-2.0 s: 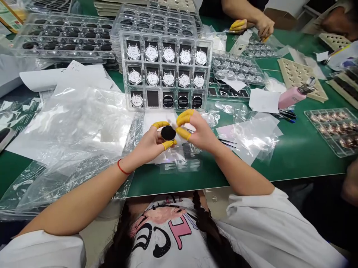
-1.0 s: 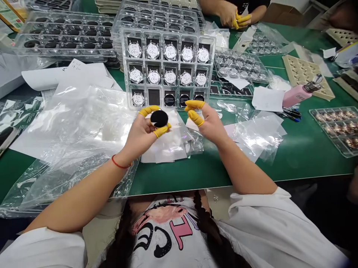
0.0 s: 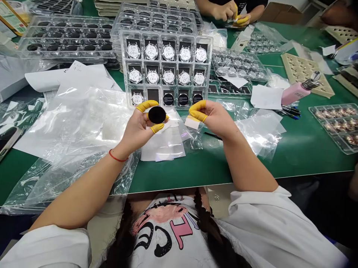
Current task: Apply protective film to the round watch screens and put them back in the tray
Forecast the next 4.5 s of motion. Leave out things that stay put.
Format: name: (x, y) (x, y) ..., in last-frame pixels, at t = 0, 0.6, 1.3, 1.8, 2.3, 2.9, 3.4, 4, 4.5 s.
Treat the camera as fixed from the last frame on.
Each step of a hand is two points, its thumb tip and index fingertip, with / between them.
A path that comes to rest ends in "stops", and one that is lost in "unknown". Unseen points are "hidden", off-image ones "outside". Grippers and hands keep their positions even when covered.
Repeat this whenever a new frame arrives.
round watch with black screen: (157, 115) (172, 132) (172, 133) (172, 133) (171, 130) (170, 131) (172, 133) (166, 128) (165, 124)
yellow and white scraper card: (192, 122) hidden hidden hidden (190, 122) (174, 125) (176, 121) (168, 134) (181, 118)
left hand: (167, 125)/(156, 106) (179, 142)/(175, 123) (178, 142)/(175, 124) (178, 142)/(175, 125) (178, 141)/(173, 123) (178, 140)/(173, 123) (179, 144)/(175, 126) (175, 138)/(169, 120) (173, 134)/(166, 117)
right hand: (188, 114)/(192, 113) (174, 124)/(178, 128) (171, 125)/(177, 129) (173, 126)/(175, 129) (192, 128)/(194, 121) (176, 127)/(177, 125) (177, 123)/(179, 122) (177, 132)/(168, 134) (183, 121)/(179, 119)

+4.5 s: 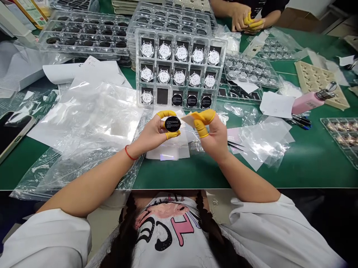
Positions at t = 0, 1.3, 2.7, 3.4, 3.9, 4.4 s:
round watch with black screen: (173, 124) (177, 132) (165, 99) stops
round watch with black screen: (147, 97) (147, 97) (147, 97) (153, 95) (179, 130) (176, 133)
yellow and white scraper card: (191, 119) (180, 125) hidden hidden hidden (197, 121)
left hand: (181, 134)/(175, 117) (184, 141)/(180, 124) (178, 138)/(177, 123) (175, 127)/(176, 122) (186, 142)/(182, 118) (184, 143)/(182, 125)
right hand: (193, 122)/(188, 119) (187, 129)/(183, 128) (167, 97)/(167, 94) (153, 96)/(151, 99) (179, 129)/(181, 124) (214, 115)/(214, 112)

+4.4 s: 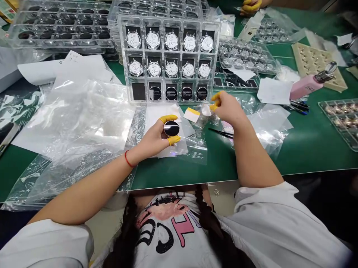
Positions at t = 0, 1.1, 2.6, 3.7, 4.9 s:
yellow and white scraper card: (192, 115) (192, 115) (192, 115) hidden (191, 104)
small white wiping cloth: (206, 110) (171, 123) (185, 121) hidden hidden
left hand: (181, 139)/(178, 120) (181, 134)/(171, 115) (180, 136)/(174, 114) (186, 141)/(180, 121) (182, 135)/(175, 118)
right hand: (210, 107)/(210, 104) (175, 126)/(169, 126) (191, 110)/(192, 111) (180, 124)/(184, 126) (194, 107)/(193, 108)

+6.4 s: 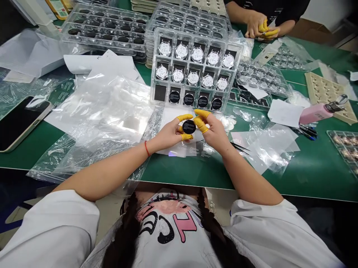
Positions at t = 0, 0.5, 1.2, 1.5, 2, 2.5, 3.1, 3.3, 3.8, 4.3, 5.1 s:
round watch with black screen: (189, 127) (161, 90) (160, 94) stops
round watch with black screen: (162, 72) (162, 72) (162, 72) (169, 71) (177, 79) (186, 130) (185, 130) (186, 130) (182, 120) (185, 124) (183, 124)
small white wiping cloth: (194, 125) (194, 125) (194, 125) (194, 125) (194, 125) (194, 125) (194, 125) (194, 125) (194, 125) (190, 124) (182, 122)
left hand: (192, 138)/(192, 117) (187, 132)/(188, 120) (184, 133)/(190, 124) (185, 131)/(190, 123) (179, 115)/(179, 110) (190, 125)/(189, 114) (196, 140)/(193, 117) (196, 141)/(195, 120) (190, 134)/(189, 114) (194, 135)/(187, 117) (191, 136)/(188, 119)
right hand: (195, 120)/(193, 114) (158, 86)/(163, 83) (156, 73)/(162, 69) (163, 79)/(166, 73) (170, 84)/(168, 80) (190, 125)/(188, 121) (186, 127)/(186, 123) (188, 126)/(185, 121) (215, 126)/(217, 123) (196, 117)/(193, 117) (182, 126)/(178, 124)

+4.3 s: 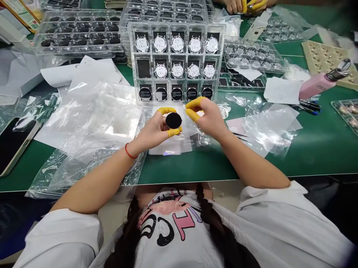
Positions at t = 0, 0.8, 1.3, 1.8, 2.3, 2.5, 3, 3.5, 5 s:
round watch with black screen: (173, 121) (171, 120) (172, 118) (173, 120) (175, 119) (177, 122) (180, 126) (180, 125) (177, 122)
small white wiping cloth: (176, 119) (169, 119) (186, 116) stops
clear protective film with white text: hidden hidden hidden hidden hidden (188, 118) (181, 126) (180, 126) hidden
left hand: (183, 131)/(174, 113) (181, 132)/(176, 115) (182, 127)/(172, 111) (182, 130)/(173, 110) (185, 131)/(176, 110) (187, 134)/(179, 114) (187, 138)/(182, 117) (188, 137)/(182, 117) (186, 134)/(179, 115)
right hand: (184, 112)/(181, 111) (170, 123)/(166, 121) (198, 103)/(194, 98) (193, 117)/(192, 117) (192, 112)/(196, 114) (191, 107)/(193, 113) (182, 119)/(185, 122) (181, 119)/(183, 121) (189, 111)/(190, 108)

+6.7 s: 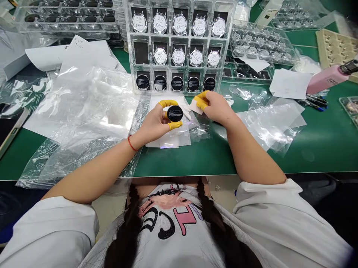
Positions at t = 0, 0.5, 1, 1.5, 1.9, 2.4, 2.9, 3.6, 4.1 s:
round watch with black screen: (175, 113) (161, 62) (140, 56) stops
round watch with black screen: (160, 56) (160, 56) (158, 56) (170, 102) (174, 116) (176, 117) (171, 116) (174, 113) (154, 90)
small white wiping cloth: (187, 112) (187, 112) (187, 112) (187, 111) (187, 110) (187, 109) (167, 112) (183, 101) (184, 108)
left hand: (181, 125)/(176, 106) (175, 122)/(172, 104) (176, 122)/(177, 106) (164, 95)/(172, 97) (186, 128)/(180, 104) (185, 129)/(178, 110) (182, 128)/(177, 110) (182, 122)/(175, 104) (166, 103)/(154, 78)
right hand: (194, 101)/(196, 99) (157, 59)/(160, 54) (161, 62)/(156, 49) (169, 102)/(169, 98) (175, 114)/(173, 116) (191, 102)/(190, 100) (170, 115)/(167, 116) (180, 101)/(180, 100) (196, 108)/(195, 96)

